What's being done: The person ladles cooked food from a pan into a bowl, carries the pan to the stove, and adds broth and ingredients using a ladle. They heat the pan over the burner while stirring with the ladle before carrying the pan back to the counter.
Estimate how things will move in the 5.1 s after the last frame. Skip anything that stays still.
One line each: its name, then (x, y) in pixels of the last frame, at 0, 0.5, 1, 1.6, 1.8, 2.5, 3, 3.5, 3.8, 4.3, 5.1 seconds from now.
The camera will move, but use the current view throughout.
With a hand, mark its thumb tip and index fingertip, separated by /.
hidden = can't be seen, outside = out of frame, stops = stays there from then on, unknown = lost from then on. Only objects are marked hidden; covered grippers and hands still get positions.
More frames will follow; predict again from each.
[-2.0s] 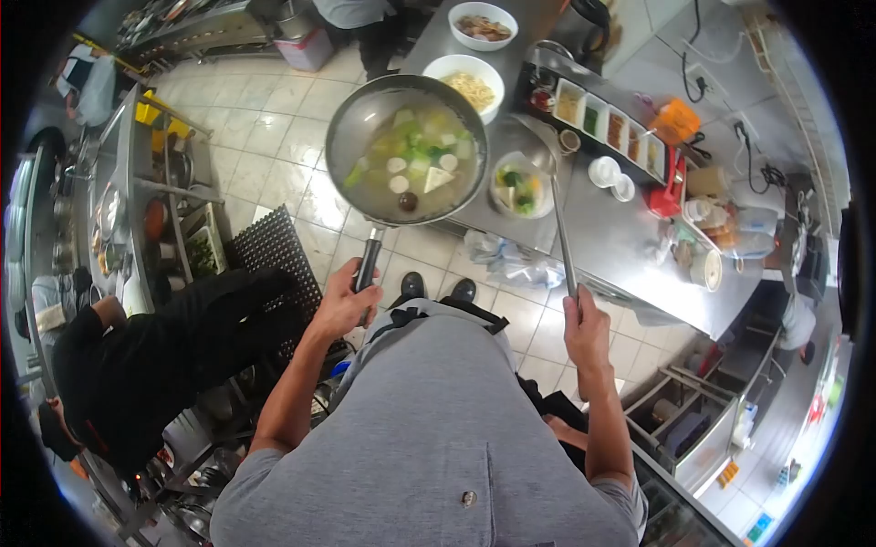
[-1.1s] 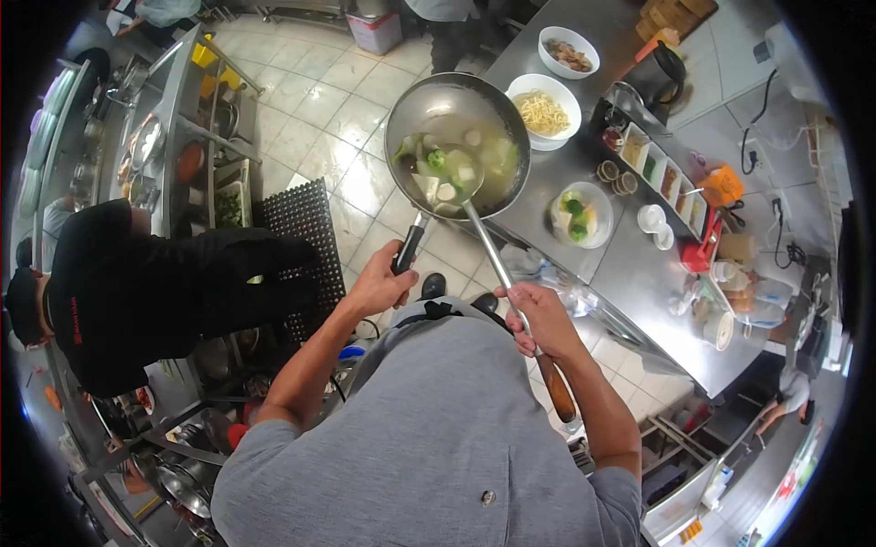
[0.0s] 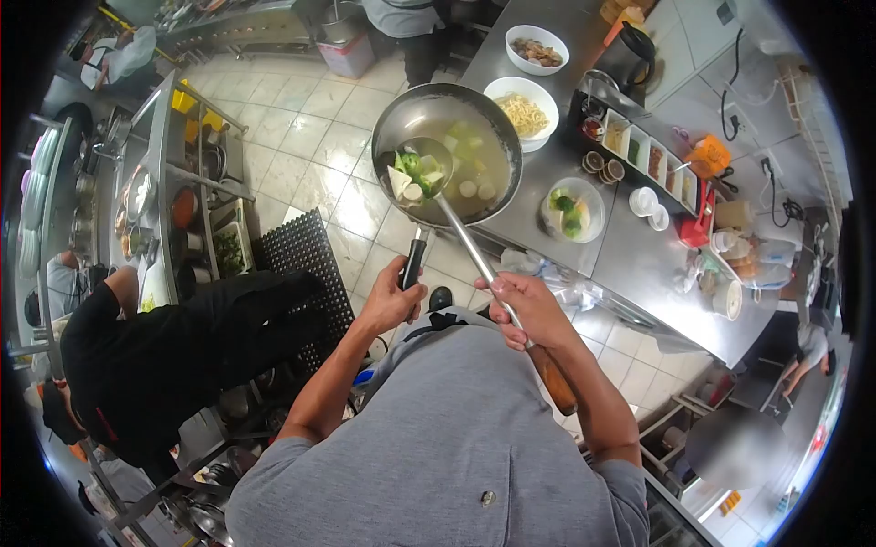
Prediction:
frying pan with orange underside and black handle: (446, 155) (477, 164) (475, 152) (475, 155) (470, 155) (449, 151) (454, 152) (465, 145) (455, 145) (461, 139) (512, 161)
long steel ladle with wooden handle: (463, 237) (501, 238) (608, 278) (605, 270) (581, 238) (495, 250) (486, 260) (486, 246) (468, 239) (471, 242) (565, 254)
left hand: (427, 288)/(421, 274) (440, 297)/(436, 281) (435, 280)/(433, 266) (437, 284)/(431, 269) (436, 288)/(431, 272) (422, 286)/(416, 275) (416, 280)/(412, 260) (437, 282)/(433, 268) (429, 279)/(425, 264) (435, 279)/(431, 264) (457, 296)/(455, 278)
right hand: (495, 280)/(481, 291) (531, 286)/(506, 290) (622, 337)/(598, 333) (587, 335)/(598, 325) (580, 315)/(587, 302) (522, 298)/(506, 299) (495, 300)/(494, 317) (517, 321)/(518, 337) (505, 315)/(508, 326) (507, 326)/(508, 306) (600, 326)/(569, 321)

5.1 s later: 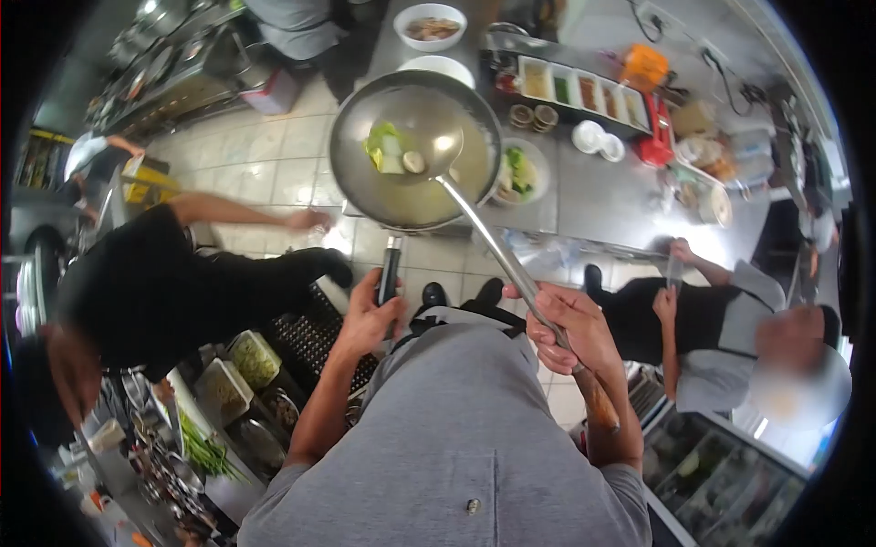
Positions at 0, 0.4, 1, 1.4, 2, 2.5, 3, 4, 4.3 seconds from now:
frying pan with orange underside and black handle: (415, 150) (392, 153) (371, 160) (367, 159) (367, 160) (382, 159) (390, 160) (378, 163) (366, 165)
long steel ladle with wooden handle: (482, 230) (554, 232) (474, 187) (436, 240) (390, 228) (410, 232) (515, 231) (501, 202) (461, 203)
left hand: (404, 301)/(399, 284) (389, 298)/(383, 284) (380, 304)/(373, 291) (381, 302)/(372, 290) (384, 303)/(377, 290) (388, 300)/(382, 288) (392, 301)/(387, 286) (383, 303)/(376, 290) (375, 304)/(369, 291)
right hand: (544, 294)/(512, 296) (565, 295)/(556, 285) (516, 246)/(516, 227) (477, 282)/(463, 287) (432, 266)/(418, 271) (454, 273)/(437, 278) (571, 292)/(541, 292) (530, 278)/(536, 257) (505, 257)/(503, 240)

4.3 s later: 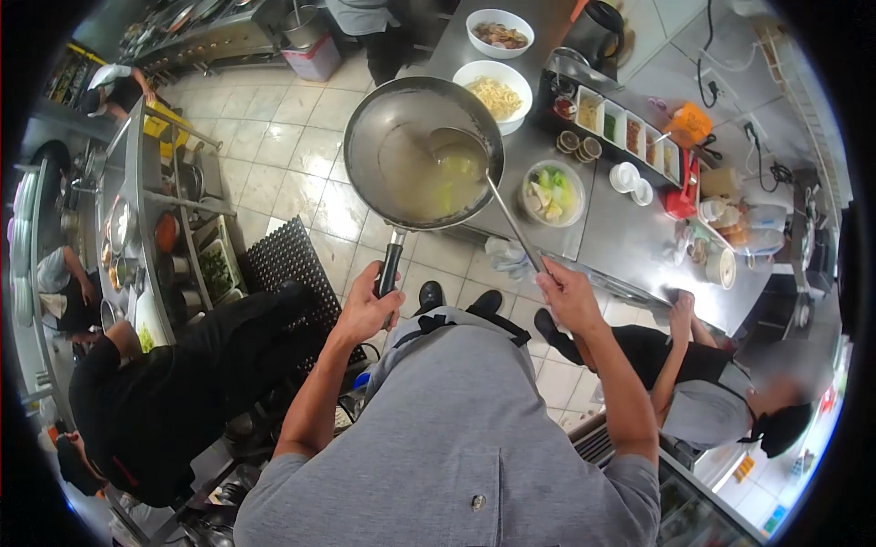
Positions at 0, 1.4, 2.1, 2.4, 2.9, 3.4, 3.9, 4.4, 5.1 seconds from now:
frying pan with orange underside and black handle: (423, 153) (410, 174) (317, 170) (246, 154) (164, 114) (111, 123) (92, 154) (96, 156) (100, 117)
long steel ladle with wooden handle: (506, 213) (598, 249) (382, 178) (327, 142) (314, 100) (216, 68) (254, 74) hidden hidden
left hand: (401, 294)/(395, 279) (398, 316)/(392, 300) (352, 293)/(345, 284) (271, 254)/(269, 247) (183, 162)/(184, 162) (129, 140)/(129, 143) (108, 161)/(109, 163) (110, 176)/(106, 178) (114, 123)/(114, 126)
right hand: (537, 275)/(537, 258) (589, 313)/(595, 298) (412, 244)/(432, 248) (344, 198)/(362, 204) (320, 138)/(326, 137) (225, 71)/(227, 71) (257, 82)/(258, 83) (239, 50)/(242, 50) (221, 52)/(227, 52)

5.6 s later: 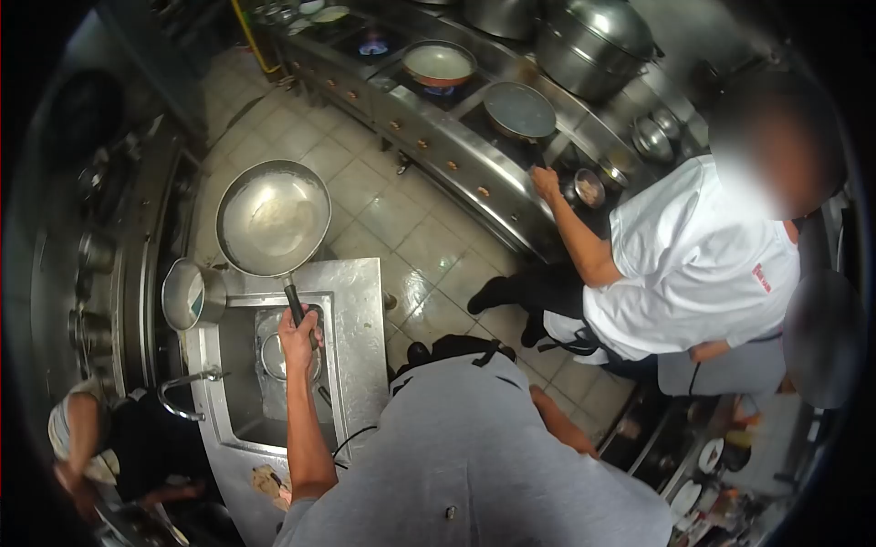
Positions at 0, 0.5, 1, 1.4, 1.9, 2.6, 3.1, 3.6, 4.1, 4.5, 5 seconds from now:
frying pan with orange underside and black handle: (274, 219) (286, 173) (316, 102) (338, 75) (338, 37) outside outside outside outside outside outside
long steel ladle with wooden handle: hidden (509, 274) (523, 205) (551, 209) (514, 130) outside outside outside outside outside outside
left hand: (315, 313)/(307, 308) (320, 270)/(313, 265) (339, 177)/(332, 176) (352, 141)/(347, 140) (356, 96)/(350, 96) (326, 35)/(323, 38) outside outside stops
right hand: (514, 399)/(522, 401) (521, 310)/(526, 306) (535, 248)/(538, 238) (562, 254)/(565, 248) (526, 172)/(532, 171) outside outside outside outside outside outside

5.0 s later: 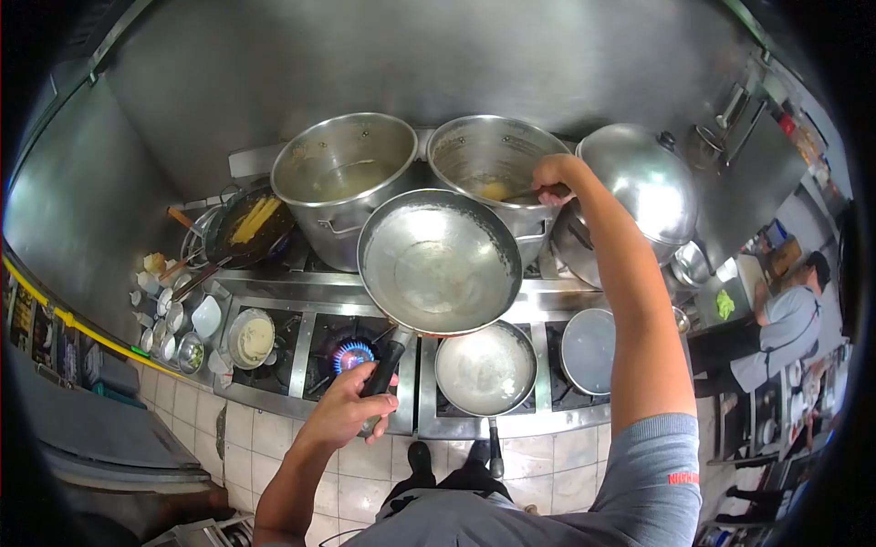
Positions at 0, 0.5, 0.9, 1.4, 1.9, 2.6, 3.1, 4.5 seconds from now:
long steel ladle with wooden handle: (526, 196) (502, 195) (512, 198) (541, 206) (550, 262) (543, 192) (524, 196) (570, 231)
right hand: (532, 190)/(538, 191) (521, 186)/(526, 199) (539, 199)/(548, 215) (634, 257)/(639, 258) (634, 382)/(647, 355) (567, 188)/(570, 195) (535, 189)/(541, 197) (691, 291)/(687, 290)

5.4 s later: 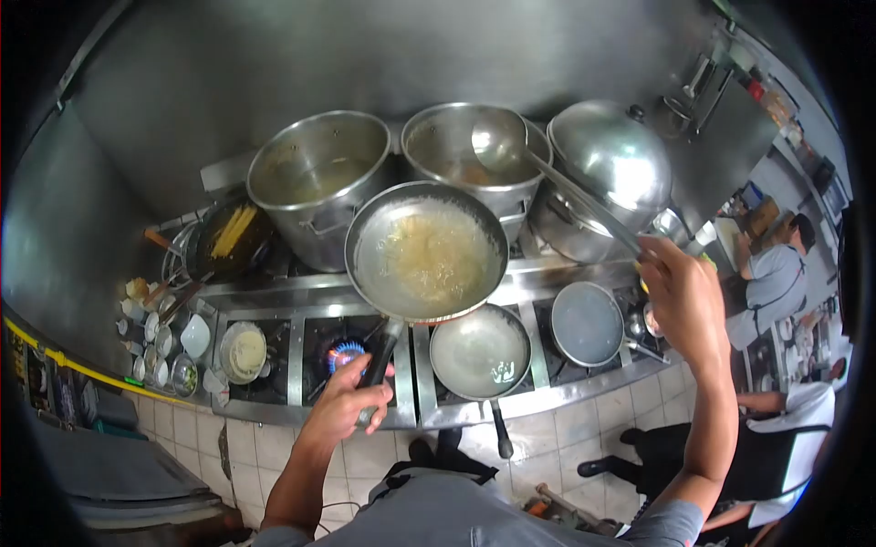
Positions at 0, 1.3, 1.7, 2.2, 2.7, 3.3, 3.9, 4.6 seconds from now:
frying pan with orange underside and black handle: (426, 252) (413, 243) (411, 244) (401, 250) (404, 245) (408, 245) (388, 260) (324, 363)
long steel ladle with wooden handle: (575, 193) (475, 176) (490, 156) (499, 212) (499, 186) (479, 173) (489, 156) (385, 401)
left hand: (388, 394)/(392, 374) (367, 386)/(373, 363) (365, 387)/(371, 364) (358, 384)/(364, 363) (355, 382)/(362, 362) (361, 383)/(368, 362) (350, 394)/(359, 372) (321, 457)/(323, 442)
right hand: (652, 270)/(647, 242) (506, 175)/(506, 179) (545, 173)/(544, 177) (610, 290)/(609, 271) (607, 326)/(598, 290) (510, 168)/(516, 168) (595, 192)/(596, 195) (443, 506)/(445, 489)

